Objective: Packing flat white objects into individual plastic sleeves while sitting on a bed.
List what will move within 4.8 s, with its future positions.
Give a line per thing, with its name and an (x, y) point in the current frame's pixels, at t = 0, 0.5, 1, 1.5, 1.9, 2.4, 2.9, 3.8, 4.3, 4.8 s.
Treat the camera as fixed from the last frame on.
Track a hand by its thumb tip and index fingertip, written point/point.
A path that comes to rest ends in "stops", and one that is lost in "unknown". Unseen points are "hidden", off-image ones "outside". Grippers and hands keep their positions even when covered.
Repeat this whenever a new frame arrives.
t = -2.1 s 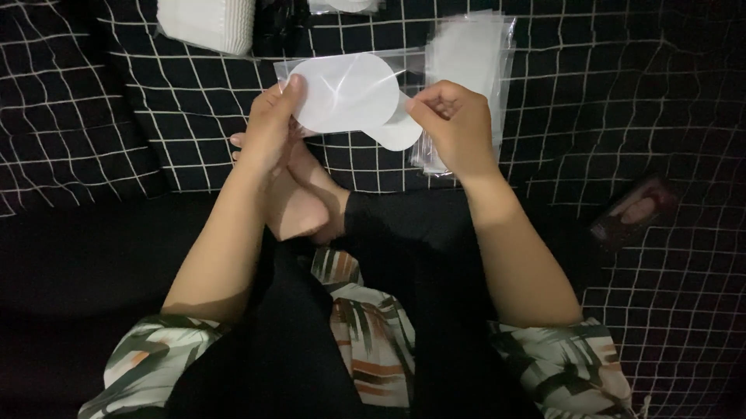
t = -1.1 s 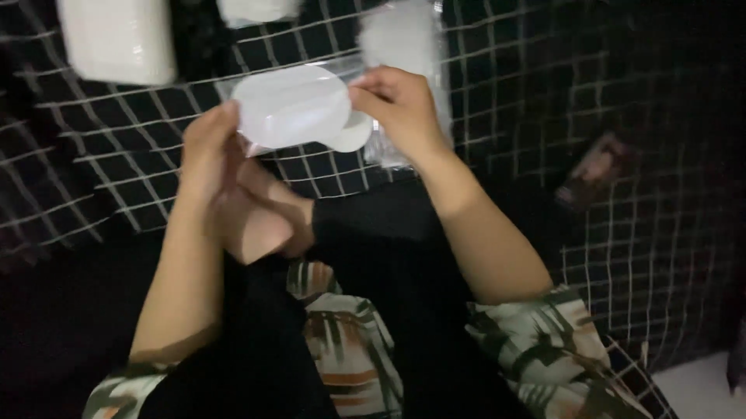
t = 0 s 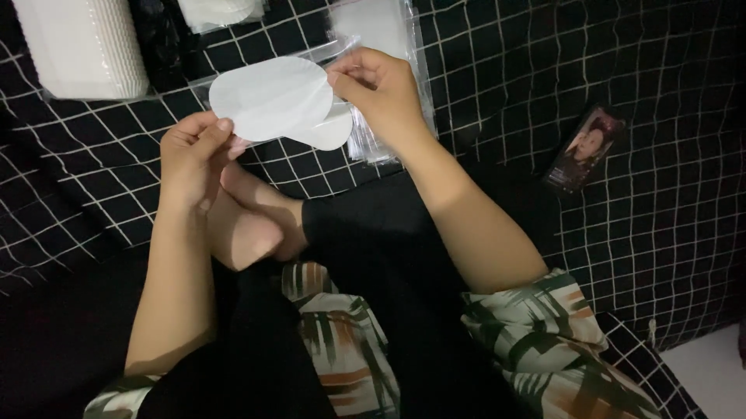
clear sleeve with white oval pad: (272, 99) (272, 101) (266, 98) (268, 104) (285, 96) (277, 101) (291, 107) (276, 125) (287, 132) (275, 147)
left hand: (228, 121)/(232, 117) (232, 123)/(231, 122) (226, 120)/(224, 122) (210, 113)/(214, 115) (238, 127)/(240, 129) (248, 134)/(246, 136) (260, 145)/(258, 134) (242, 128)/(239, 123) (253, 135)/(255, 118) (250, 132)/(248, 137)
right hand: (330, 79)/(327, 76) (329, 78)/(328, 76) (324, 95)/(324, 75) (324, 102)/(318, 83) (340, 72)/(342, 36) (328, 79)/(348, 11) (301, 134)/(298, 115) (302, 141)/(306, 142) (309, 118)/(326, 127) (295, 132)/(294, 125)

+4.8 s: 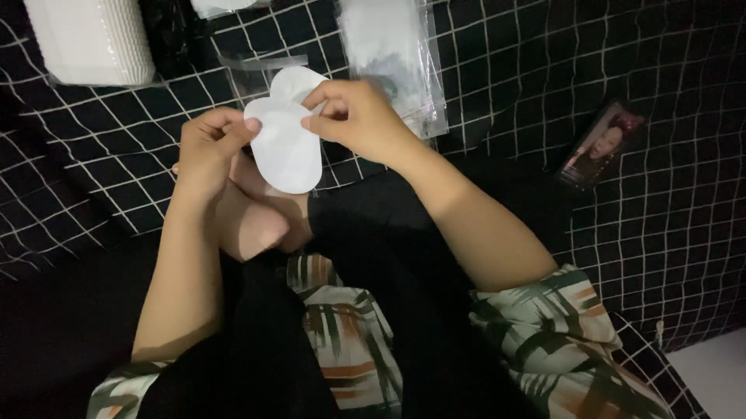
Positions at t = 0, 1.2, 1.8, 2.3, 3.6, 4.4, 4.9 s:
clear sleeve with white oval pad: (281, 137) (289, 151) (297, 85) outside outside outside outside
left hand: (256, 121)/(254, 127) (258, 120)/(257, 118) (261, 124)/(264, 116) (203, 29)/(206, 29) outside outside (318, 121)/(324, 92)
right hand: (302, 123)/(301, 116) (311, 101)/(311, 98) (352, 45)/(363, 2) (394, 18)/outside (398, 13)/outside (395, 2)/outside (426, 45)/(438, 37)

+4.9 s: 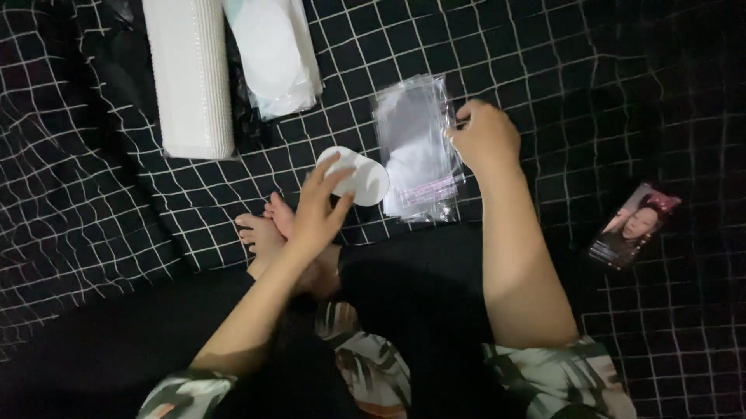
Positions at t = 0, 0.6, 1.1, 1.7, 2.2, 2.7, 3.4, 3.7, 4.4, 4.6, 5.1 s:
clear plastic sleeve: (417, 144) (415, 150) (479, 106) (390, 130) (337, 150) (343, 176) (347, 187) (351, 193) (341, 193) (338, 193) (339, 199)
left hand: (348, 189)/(355, 167) (292, 218)/(295, 199) (296, 220)/(301, 201) (375, 175)/(377, 177) (342, 185)/(340, 185) (356, 189)/(345, 201) (359, 194)/(354, 203) (350, 190)/(358, 194) (361, 199)/(361, 221) (363, 200)/(363, 222) (369, 211)/(361, 229)
right hand: (447, 130)/(459, 123) (446, 148)/(445, 139) (492, 136)/(496, 80) (416, 148)/(416, 104) (389, 169)/(406, 109) (352, 225)/(344, 170) (372, 190)/(357, 184) (350, 221)/(348, 189) (366, 199)/(350, 188) (362, 195)/(352, 184) (362, 199)/(353, 190)

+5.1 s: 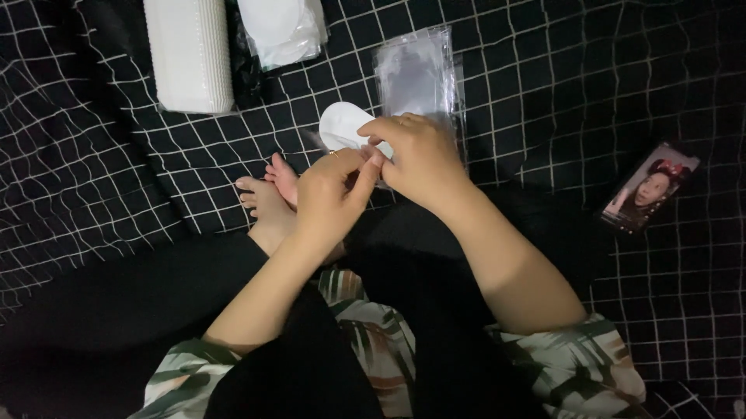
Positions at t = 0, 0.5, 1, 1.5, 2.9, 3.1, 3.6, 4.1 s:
clear plastic sleeve: (347, 148) (356, 134) (368, 103) (358, 129) (308, 117) (257, 113) (243, 112) (250, 108)
white oval pad: (351, 128) (351, 128) (351, 128) (351, 128) (351, 128) (351, 128) (350, 132) (357, 106)
left hand: (380, 159)/(370, 180) (400, 175)/(388, 192) (296, 122)/(253, 84) (293, 123)/(292, 132) (266, 125)/(265, 134) (213, 123)/(217, 133) (212, 121)/(221, 130) (216, 119)/(225, 127)
right hand: (372, 150)/(362, 138) (380, 148)/(373, 128) (381, 126)/(386, 120) (378, 141)/(376, 127) (402, 105)/(394, 103) (390, 125)/(386, 113) (361, 170)/(364, 131) (371, 141)/(374, 114)

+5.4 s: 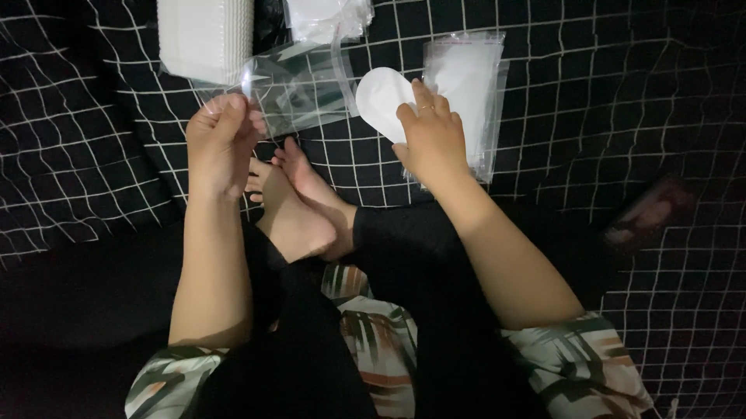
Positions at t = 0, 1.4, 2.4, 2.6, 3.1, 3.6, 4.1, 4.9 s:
white oval pad: (392, 105) (431, 96) (420, 100) (419, 101) (420, 97) (421, 94) (420, 80) (416, 94)
left hand: (239, 95)/(248, 105) (240, 95)/(247, 106) (241, 97)/(245, 106) (240, 96)/(239, 102) (241, 98)/(244, 108) (240, 99)/(244, 108) (245, 102)/(239, 115) (255, 100)/(258, 109)
right hand: (400, 147)/(403, 117) (439, 134)/(442, 109) (436, 127)/(435, 100) (431, 126)/(433, 95) (418, 114)/(427, 102) (414, 109)/(428, 107) (414, 100)/(430, 100) (428, 121)/(442, 127)

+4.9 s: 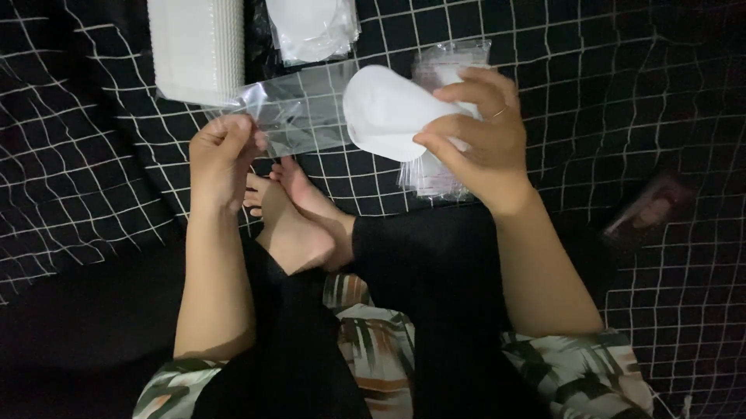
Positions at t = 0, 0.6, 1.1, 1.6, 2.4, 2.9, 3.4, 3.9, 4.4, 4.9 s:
clear plastic sleeve: (289, 112) (316, 139) (312, 131) (311, 130) (316, 146) (316, 149) (321, 153) (324, 153) (328, 155) (327, 132)
white oval pad: (402, 107) (361, 152) (364, 133) (362, 133) (329, 151) (327, 152) (316, 152) (310, 151) (306, 152) (303, 133)
left hand: (248, 119)/(252, 127) (287, 138)/(288, 142) (277, 130)/(279, 134) (275, 127)/(276, 134) (291, 140)/(295, 141) (297, 139)/(302, 132) (305, 143)/(309, 134) (304, 147)/(307, 142) (307, 146)/(307, 138) (300, 126)/(292, 133)
right hand: (418, 132)/(431, 137) (373, 164)/(390, 165) (396, 160)/(401, 140) (401, 161)/(404, 149) (373, 163)/(375, 164) (369, 166)/(370, 169) (357, 170)/(356, 171) (354, 166)/(351, 167) (353, 163)/(353, 166) (412, 119)/(403, 111)

